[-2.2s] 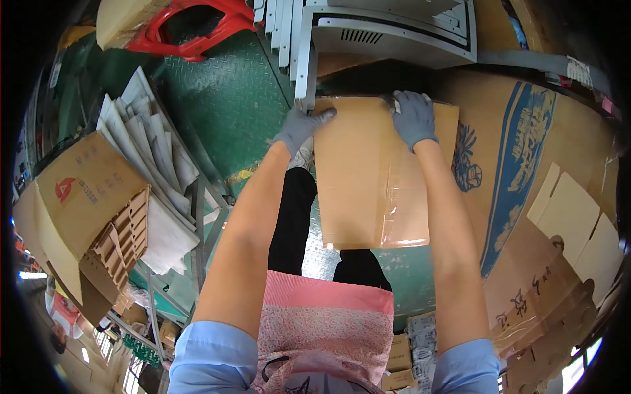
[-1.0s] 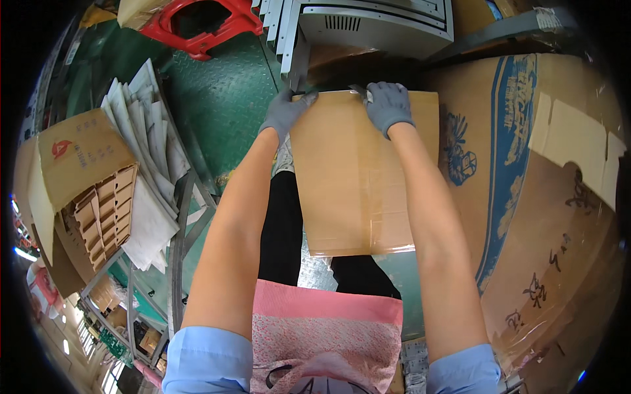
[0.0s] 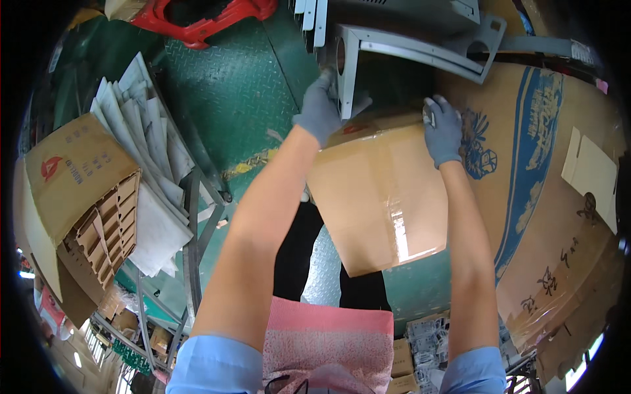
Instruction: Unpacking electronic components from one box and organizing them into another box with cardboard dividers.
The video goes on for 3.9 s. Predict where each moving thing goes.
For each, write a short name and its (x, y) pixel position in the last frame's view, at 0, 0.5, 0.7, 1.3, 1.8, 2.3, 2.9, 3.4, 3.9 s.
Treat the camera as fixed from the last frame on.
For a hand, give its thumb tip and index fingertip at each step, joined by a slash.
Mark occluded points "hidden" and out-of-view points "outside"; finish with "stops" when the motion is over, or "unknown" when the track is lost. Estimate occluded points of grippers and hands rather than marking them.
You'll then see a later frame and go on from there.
taped brown cardboard box marked C/NO.: (380, 192) (385, 187) (385, 187) (385, 187) (385, 187) (380, 188) (352, 190) (323, 191) (320, 199)
small knife with wrapped handle: (430, 116) (433, 44) (433, 51) outside hidden (448, 188) (430, 206) (422, 225) (417, 237)
gray bent metal housing panel: (404, 49) (412, 42) (411, 50) outside outside hidden hidden hidden hidden
left hand: (327, 74)/(341, 80) (337, 85)/(344, 83) (340, 104)/(348, 101) (162, 151)/(175, 125) (258, 180)/(271, 170) (328, 160)/(313, 146) (288, 145)/(279, 145) (231, 159)/(237, 153) (229, 164)/(240, 160)
right hand: (426, 114)/(427, 98) (437, 54)/(439, 34) (440, 63)/(441, 48) outside unknown

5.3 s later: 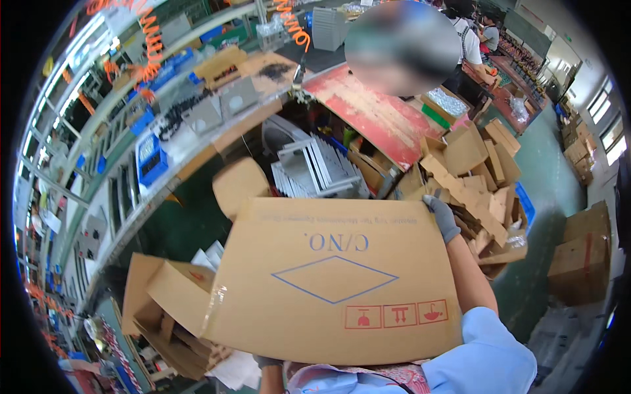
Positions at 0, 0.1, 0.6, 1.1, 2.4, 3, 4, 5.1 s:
taped brown cardboard box marked C/NO.: (333, 276) (333, 260) (337, 179) (341, 121) (354, 62) (359, 69) (373, 62) (377, 77)
small knife with wrapped handle: hidden hidden hidden hidden hidden hidden (410, 97) (444, 93)
left hand: (271, 330)/(272, 326) (271, 320)/(269, 316) (258, 248)/(252, 242) (249, 114)/(260, 115) (309, 47)/(311, 47) (310, 43)/(316, 46) (322, 49)/(313, 45) (324, 57)/(320, 53)
right hand: (426, 195)/(423, 198) (419, 183)/(415, 186) (418, 138)/(415, 140) (427, 124)/(421, 126) (419, 102)/(427, 106) (427, 103)/(431, 101) (410, 93)/(418, 93) (447, 83)/(442, 86)

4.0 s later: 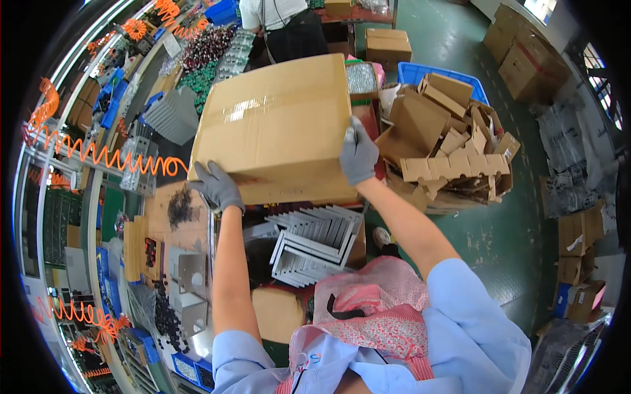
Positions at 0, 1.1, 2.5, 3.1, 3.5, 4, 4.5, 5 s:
taped brown cardboard box marked C/NO.: (276, 128) (284, 130) (288, 131) (286, 132) (319, 150) (302, 175) stops
small knife with wrapped handle: (352, 133) (360, 80) (363, 71) (370, 87) (383, 120) (402, 264) (397, 290) (380, 287)
left hand: (209, 163)/(194, 165) (224, 175)/(212, 171) (232, 163)/(218, 162) (242, 159)/(225, 158) (274, 166)/(250, 155) (360, 323)/(359, 312) (359, 324)/(359, 317) (361, 336)/(369, 326)
right hand: (350, 131)/(353, 119) (353, 66)/(350, 73) (351, 65)/(350, 68) (354, 83)/(351, 88) (360, 110)/(363, 117) (398, 275)/(394, 265) (394, 295)/(395, 291) (378, 299)/(380, 291)

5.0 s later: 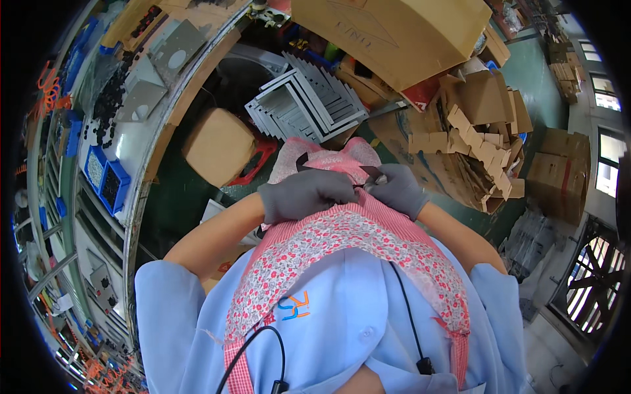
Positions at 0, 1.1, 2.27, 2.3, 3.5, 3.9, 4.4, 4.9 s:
taped brown cardboard box marked C/NO.: (394, 34) (394, 34) outside outside outside stops
small knife with wrapped handle: (377, 177) (449, 79) outside outside outside outside outside outside
left hand: (342, 210)/(359, 203) (293, 180)/(296, 179) outside outside outside outside outside outside
right hand: (368, 186)/(371, 181) (446, 64)/(434, 62) outside outside outside outside outside outside

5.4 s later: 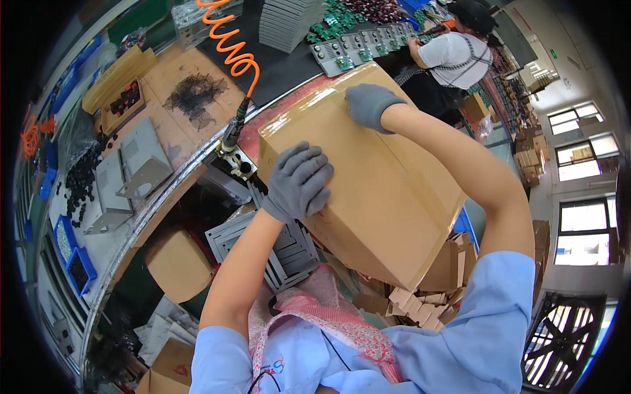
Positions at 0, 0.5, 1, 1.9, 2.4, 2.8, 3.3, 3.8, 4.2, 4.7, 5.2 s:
taped brown cardboard box marked C/NO.: (360, 175) (368, 186) (385, 192) (418, 250) (423, 261) (403, 260) (396, 269) (389, 256) (391, 255) (388, 259) (389, 260)
small knife with wrapped handle: hidden hidden hidden (460, 265) (403, 290) (399, 279) (397, 274) (398, 296) (383, 282) (379, 297) (377, 281)
left hand: (327, 187)/(329, 168) (324, 178)/(328, 166) (323, 170)/(326, 160) (454, 270)/(468, 248) (370, 337)/(391, 322) (354, 338)/(359, 332) (351, 335)/(359, 327) (341, 333)/(351, 333) stops
right hand: (357, 107)/(356, 105) (412, 176)/(412, 174) (459, 256)/(455, 250) (483, 248)/(471, 235) (405, 295)/(407, 283) (401, 289)/(405, 285) (399, 284)/(399, 275) (396, 301)/(400, 295) (386, 291)/(391, 287) (381, 300)/(385, 294) (380, 288)/(384, 283)

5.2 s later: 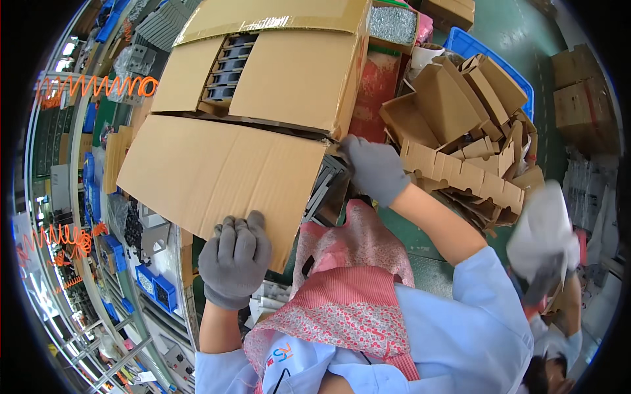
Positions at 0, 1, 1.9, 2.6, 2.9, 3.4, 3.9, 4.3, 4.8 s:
taped brown cardboard box marked C/NO.: (251, 113) (246, 116) (249, 116) (246, 115) (246, 114) (249, 114) (217, 121) (200, 119) (181, 143)
small knife with wrapped handle: (338, 149) (354, 158) (352, 166) (339, 159) (342, 159) (341, 164) (395, 153) (184, 78) (176, 93)
left hand: (252, 221)/(250, 224) (242, 228)/(243, 230) (235, 248)/(240, 239) (238, 244)/(237, 246) (237, 243)/(238, 246) (235, 250)/(234, 249) (248, 242)/(251, 239) (183, 188)/(179, 166) (200, 197)/(192, 173)
right hand: (351, 156)/(351, 147) (366, 169)/(364, 161) (355, 168)/(356, 160) (349, 162)/(349, 156) (354, 164)/(354, 160) (349, 164)/(349, 157) (387, 149)/(381, 136) (191, 81)/(183, 77) (181, 91)/(170, 85)

